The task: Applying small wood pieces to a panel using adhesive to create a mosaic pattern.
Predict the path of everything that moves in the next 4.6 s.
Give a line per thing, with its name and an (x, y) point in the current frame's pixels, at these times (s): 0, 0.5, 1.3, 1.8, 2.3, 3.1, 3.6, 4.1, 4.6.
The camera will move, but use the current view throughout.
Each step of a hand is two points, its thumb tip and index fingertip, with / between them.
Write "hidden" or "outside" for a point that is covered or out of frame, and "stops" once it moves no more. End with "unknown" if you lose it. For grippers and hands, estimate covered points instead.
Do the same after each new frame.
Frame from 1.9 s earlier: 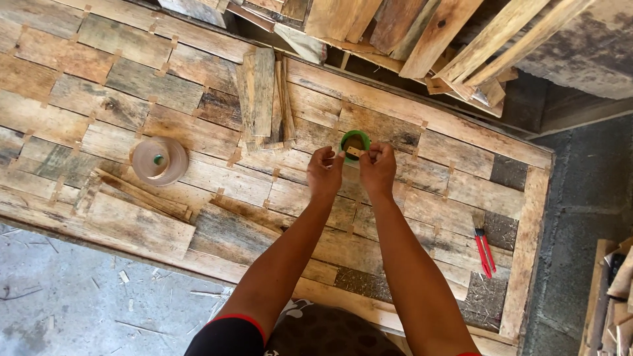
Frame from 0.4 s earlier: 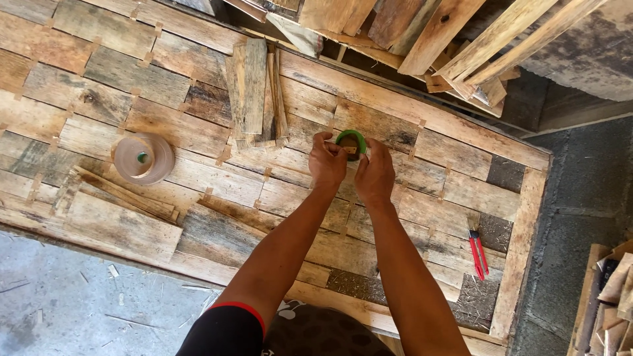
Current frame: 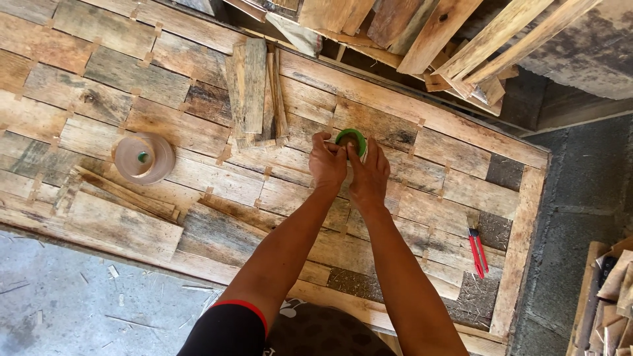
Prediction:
small brown tape piece: (345, 149) (331, 161) (317, 223) (407, 276) (323, 252) (302, 238) stops
left hand: (343, 149)/(328, 135) (323, 164)/(309, 153) (298, 233)/(287, 219) (294, 297)/(294, 283) (305, 299)/(297, 276) (305, 298)/(298, 272) (307, 297)/(297, 269) (308, 292)/(295, 271) (308, 291)/(295, 269)
right hand: (358, 178)/(349, 144) (337, 166)/(342, 163) (323, 231)/(323, 230) (412, 289)/(412, 286) (321, 266)/(325, 262) (298, 247)/(303, 246) (296, 247)/(300, 248) (295, 248)/(300, 249) (296, 244)/(305, 243)

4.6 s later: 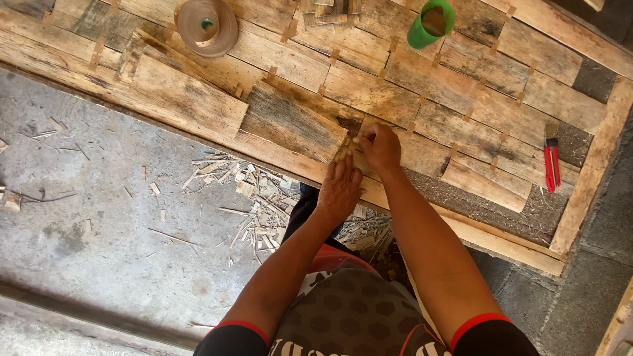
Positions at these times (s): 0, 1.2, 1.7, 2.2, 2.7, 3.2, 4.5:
small brown tape piece: (352, 145) (349, 146) (347, 151) (347, 154) (342, 157) stops
left hand: (364, 190)/(353, 167) (364, 193)/(353, 168) (361, 193)/(353, 168) (359, 198)/(352, 171) (350, 180)/(346, 164) (277, 50)/(279, 45) (276, 28)/(278, 28)
right hand: (355, 141)/(366, 140) (352, 141)/(369, 142) (348, 148)/(367, 139) (349, 152)/(366, 140) (393, 190)/(392, 187) (406, 205)/(410, 198) (405, 201)/(407, 197)

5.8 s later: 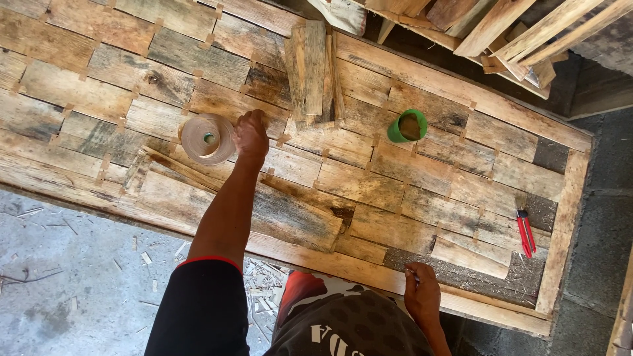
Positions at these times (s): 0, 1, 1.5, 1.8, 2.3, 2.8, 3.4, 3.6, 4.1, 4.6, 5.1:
small brown tape piece: hidden (377, 182) (401, 176) (413, 153) (413, 135) (416, 135) (416, 135) (413, 134) (409, 138) (401, 159) (380, 195)
left hand: (260, 122)/(262, 117) (378, 184)/(368, 152) (398, 177)/(394, 144) (408, 155)/(394, 132) (411, 134)/(382, 132) (404, 128)/(378, 129) (412, 136)/(397, 121) (407, 135)/(390, 122) (402, 138)/(388, 131) (396, 158)/(379, 151) (353, 209)/(353, 210)
right hand: (408, 270)/(408, 266) (404, 203)/(402, 198) (405, 176)/(404, 176) (416, 156)/(415, 158) (418, 133)/(416, 138) (425, 134)/(422, 139) (425, 133)/(424, 137) (431, 139)/(432, 129) (424, 161)/(417, 132) (408, 154)/(406, 156) (385, 191)/(386, 193)

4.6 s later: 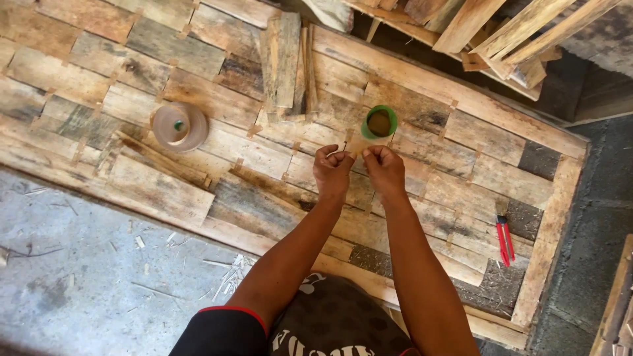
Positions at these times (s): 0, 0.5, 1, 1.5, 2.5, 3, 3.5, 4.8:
small brown tape piece: (358, 155) (338, 191) (325, 198) (319, 203) (319, 201) (320, 200) (319, 200) (315, 203)
left hand: (352, 155)/(338, 146) (308, 204)/(308, 205) (316, 241)/(315, 218) (319, 243)/(315, 221) (319, 239)/(315, 221) (320, 243)/(315, 223) (319, 243)/(316, 223) (305, 218)/(300, 202)
right hand: (364, 150)/(364, 153) (342, 188)/(344, 189) (324, 199)/(329, 198) (322, 198)/(327, 198) (316, 197)/(330, 197) (320, 194)/(332, 197) (316, 198)/(331, 198) (338, 219)/(340, 216)

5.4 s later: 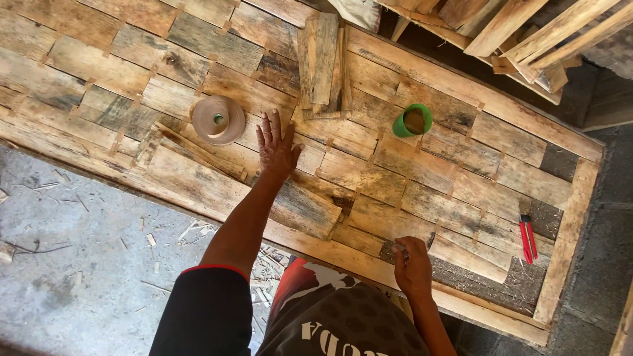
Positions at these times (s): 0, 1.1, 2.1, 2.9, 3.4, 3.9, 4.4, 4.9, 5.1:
small brown tape piece: hidden hidden (293, 125) (364, 215) (375, 217) (412, 176) (420, 134) (418, 132) (424, 130)
left hand: (305, 144)/(292, 120) (287, 132)/(284, 130) (286, 122)/(287, 123) (359, 213)/(355, 212) (377, 217)/(374, 215) (409, 172)/(405, 169) (407, 133)/(404, 133) (414, 127)/(387, 126) (411, 124)/(386, 124)
right hand: (395, 248)/(398, 241) (387, 245)/(388, 235) (392, 248)/(389, 240) (370, 217)/(368, 214) (381, 218)/(380, 219) (415, 175)/(416, 176) (428, 136)/(426, 140) (421, 130)/(419, 136) (432, 130)/(429, 135)

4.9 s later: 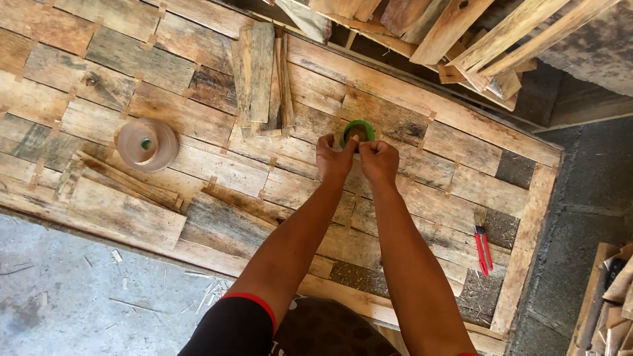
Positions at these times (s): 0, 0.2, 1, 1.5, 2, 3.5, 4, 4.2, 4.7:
small brown tape piece: (360, 144) (365, 143) (358, 141) (357, 143) (332, 197) (374, 338) (351, 322) (345, 296) (341, 261)
left hand: (356, 139)/(331, 138) (353, 136)/(330, 135) (354, 141)/(341, 123) (352, 142)/(338, 131) (326, 197)/(313, 186) (321, 301)/(317, 270) (321, 304)/(318, 271) (322, 305)/(318, 270) (320, 309)/(321, 275)
right hand: (363, 142)/(362, 148) (373, 143)/(371, 148) (377, 148)/(378, 130) (371, 173)/(364, 137) (338, 198)/(337, 200) (379, 342)/(377, 342) (359, 326)/(360, 320) (350, 296)/(348, 293) (346, 259)/(346, 257)

